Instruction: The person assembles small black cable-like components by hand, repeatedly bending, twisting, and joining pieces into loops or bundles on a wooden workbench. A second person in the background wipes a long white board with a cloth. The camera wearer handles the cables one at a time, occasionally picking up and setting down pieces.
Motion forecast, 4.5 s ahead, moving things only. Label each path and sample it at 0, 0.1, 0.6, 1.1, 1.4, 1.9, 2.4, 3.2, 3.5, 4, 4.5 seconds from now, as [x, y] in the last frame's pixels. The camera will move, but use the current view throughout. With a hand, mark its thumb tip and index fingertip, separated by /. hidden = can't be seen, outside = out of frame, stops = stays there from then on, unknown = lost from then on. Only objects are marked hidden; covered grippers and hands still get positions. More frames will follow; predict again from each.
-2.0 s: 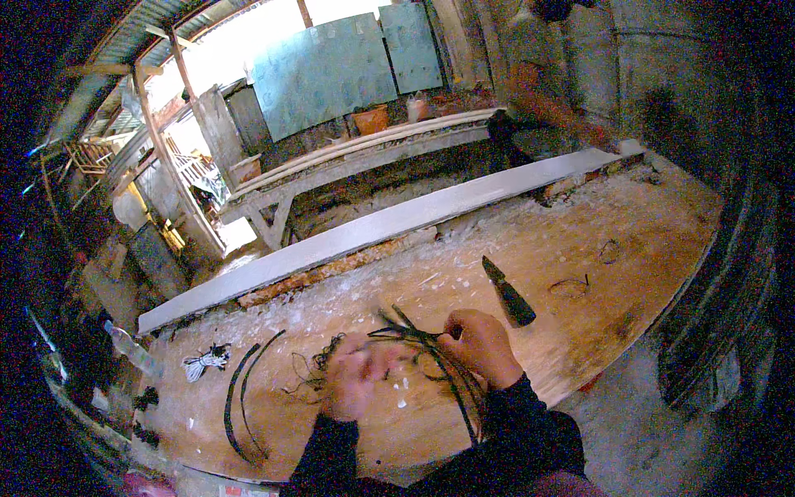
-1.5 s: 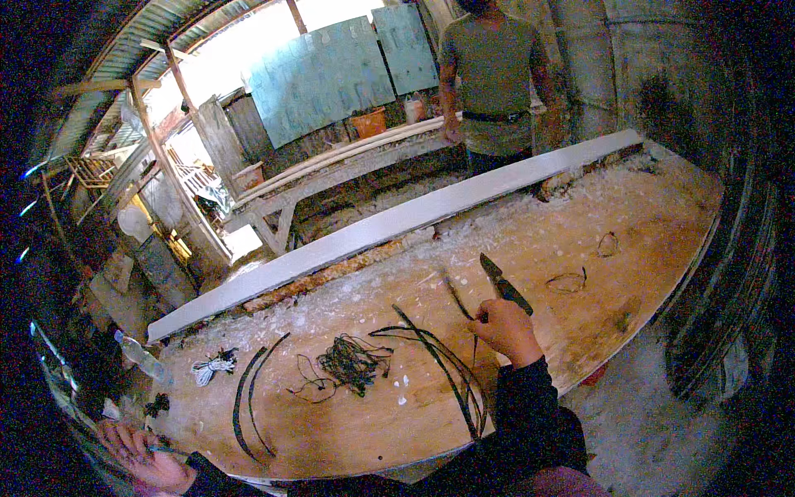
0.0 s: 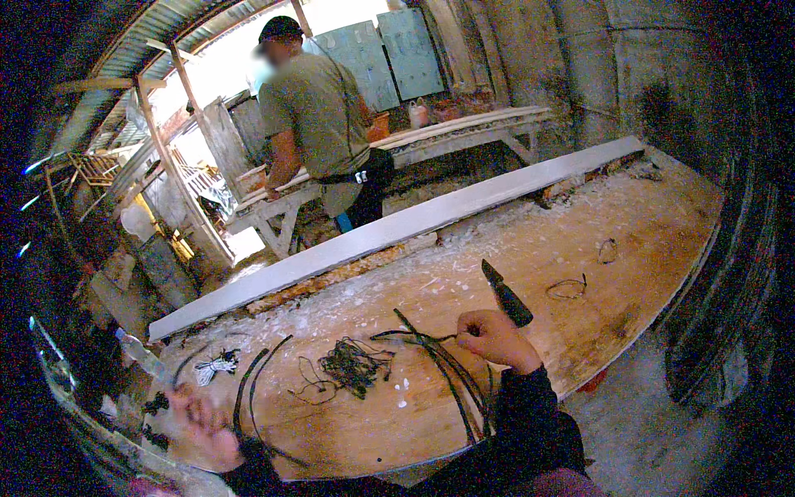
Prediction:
flat black rubber strip: [178, 379] [162, 394] [257, 478] [391, 352] [395, 332] [408, 310] [411, 305] [387, 299] [387, 293] [383, 311] [388, 301]
thin black rubber strip: [462, 335] [462, 331] [447, 336] [431, 319] stops
left hand: [183, 394]/[188, 386] [163, 417]/[165, 403] [261, 470]/[257, 434] [386, 359]/[391, 335] [376, 344]/[379, 325] [353, 325]/[358, 325] [352, 329]/[351, 326] [399, 338]/[403, 334] stops
right hand: [457, 342]/[463, 341] [459, 336]/[466, 338] [456, 327]/[468, 322] [418, 367]/[395, 361] [436, 330]/[440, 347] [491, 288]/[478, 299] [503, 283]/[490, 273] [417, 335]/[421, 334] [417, 338]/[420, 334] [416, 338]/[418, 336] [413, 343]/[416, 339]

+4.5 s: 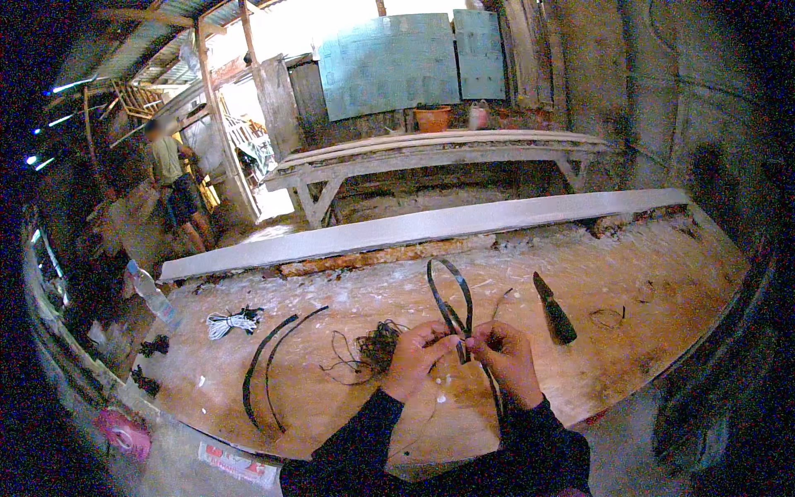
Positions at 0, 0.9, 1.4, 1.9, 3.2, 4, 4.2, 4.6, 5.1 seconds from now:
flat black rubber strip: [452, 296] [459, 295] [461, 292] [464, 294] [435, 302] [441, 305] [443, 304] [436, 297] [437, 298]
left hand: [456, 338]/[457, 333] [460, 346]/[459, 338] [457, 345]/[458, 338] [456, 341]/[457, 334] [440, 329]/[443, 331] [443, 331]/[445, 329] [444, 333]/[446, 329] [448, 334]/[450, 332] [456, 337]/[459, 335]
right hand: [470, 342]/[472, 339] [466, 344]/[469, 340] [466, 343]/[470, 341] [465, 346]/[469, 341] [449, 366]/[441, 348] [453, 368]/[444, 350] [454, 365]/[444, 349] [454, 359]/[448, 344] [470, 344]/[467, 340]

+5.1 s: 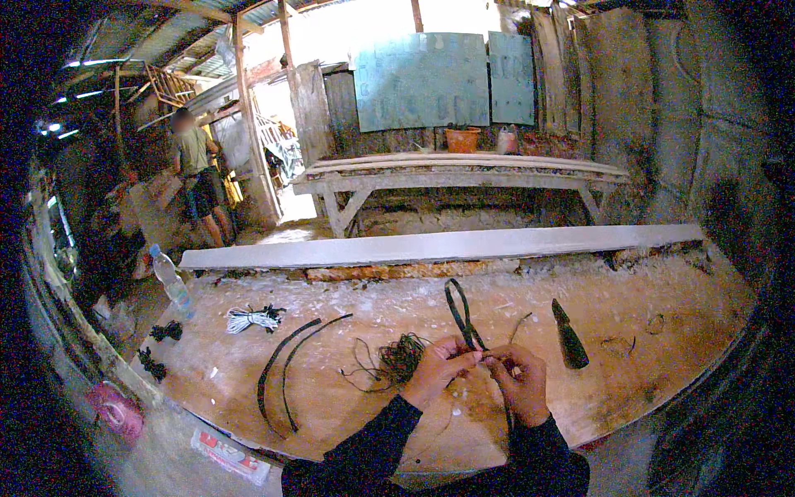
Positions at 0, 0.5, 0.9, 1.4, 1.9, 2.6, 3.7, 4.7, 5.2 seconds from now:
flat black rubber strip: [463, 316] [460, 324] [474, 319] [475, 333] [471, 316] [504, 337] [501, 344] stops
left hand: [477, 354]/[479, 352] [486, 361]/[488, 359] [486, 363]/[479, 362] [491, 365]/[482, 365] [480, 356]/[472, 356] [475, 360]/[473, 349] [484, 364]/[475, 343] [482, 362]/[482, 348] [481, 357]/[475, 333]

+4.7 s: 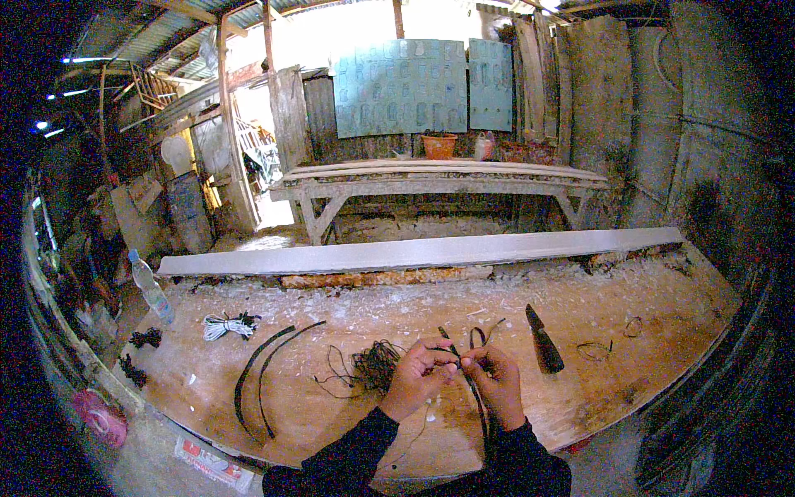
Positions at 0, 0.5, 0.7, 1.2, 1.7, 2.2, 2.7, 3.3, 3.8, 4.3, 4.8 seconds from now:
flat black rubber strip: [467, 354] [469, 353] [469, 355] [469, 355] [465, 352] [461, 362] [461, 366] [455, 363] stops
left hand: [454, 368]/[454, 354] [452, 363]/[446, 340] [452, 365]/[447, 342] [454, 370]/[448, 345] [451, 368]/[446, 346] [455, 368]/[457, 358] [456, 368]/[456, 360] [449, 364]/[450, 360] stops

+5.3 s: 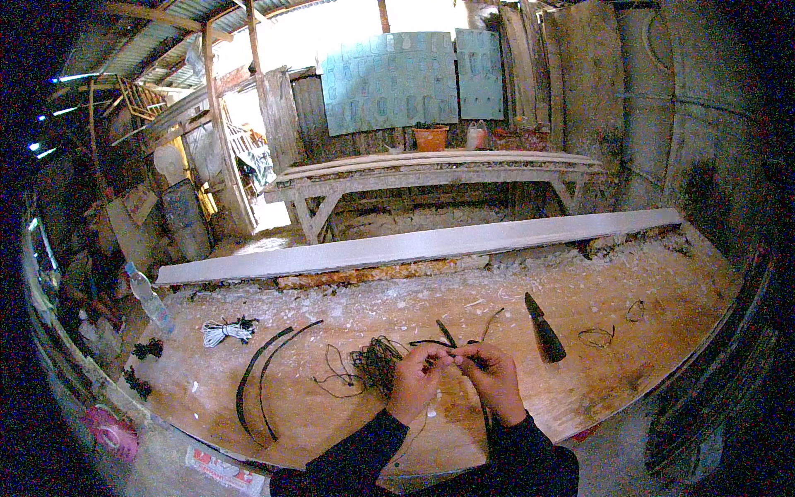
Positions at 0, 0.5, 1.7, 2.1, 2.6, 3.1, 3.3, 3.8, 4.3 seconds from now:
flat black rubber strip: [451, 355] [456, 375] [459, 366] [467, 359] [463, 357] [453, 349] [443, 354] [473, 377] [486, 370]
left hand: [450, 358]/[447, 356] [446, 375]/[453, 376] [421, 352]/[430, 347] [454, 367]/[458, 363] [443, 356]/[447, 357] [422, 346]/[429, 345] [421, 347]/[426, 346] [456, 373]/[449, 372] [469, 398]/[454, 398]
right hand: [458, 359]/[456, 353] [464, 369]/[462, 352] [495, 350]/[493, 340] [496, 342]/[494, 336] [455, 365]/[460, 340] [476, 354]/[476, 344] [480, 373]/[466, 364] [495, 382]/[501, 364] [509, 340]/[509, 324]

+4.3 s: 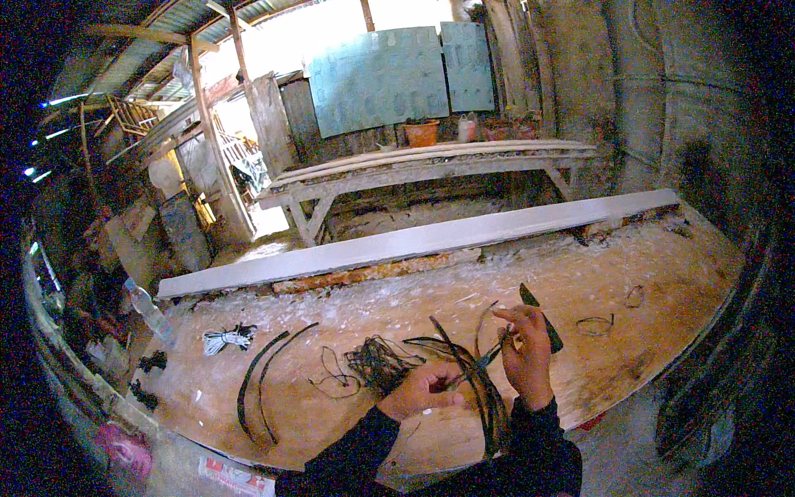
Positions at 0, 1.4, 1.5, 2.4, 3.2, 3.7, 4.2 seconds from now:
flat black rubber strip: [478, 365] [423, 388] [431, 388] [485, 364] [417, 368] [442, 368] [474, 375]
left hand: [462, 395]/[448, 395] [415, 350]/[418, 344] [418, 353]/[420, 348] [465, 400]/[463, 394] [401, 337]/[400, 338] [427, 351]/[429, 351] [459, 417]/[451, 407]
right hand: [501, 334]/[499, 318] [443, 429]/[432, 422] [446, 428]/[444, 419] [501, 323]/[497, 315] [444, 405]/[434, 397] [455, 402]/[460, 397] [483, 336]/[479, 331]

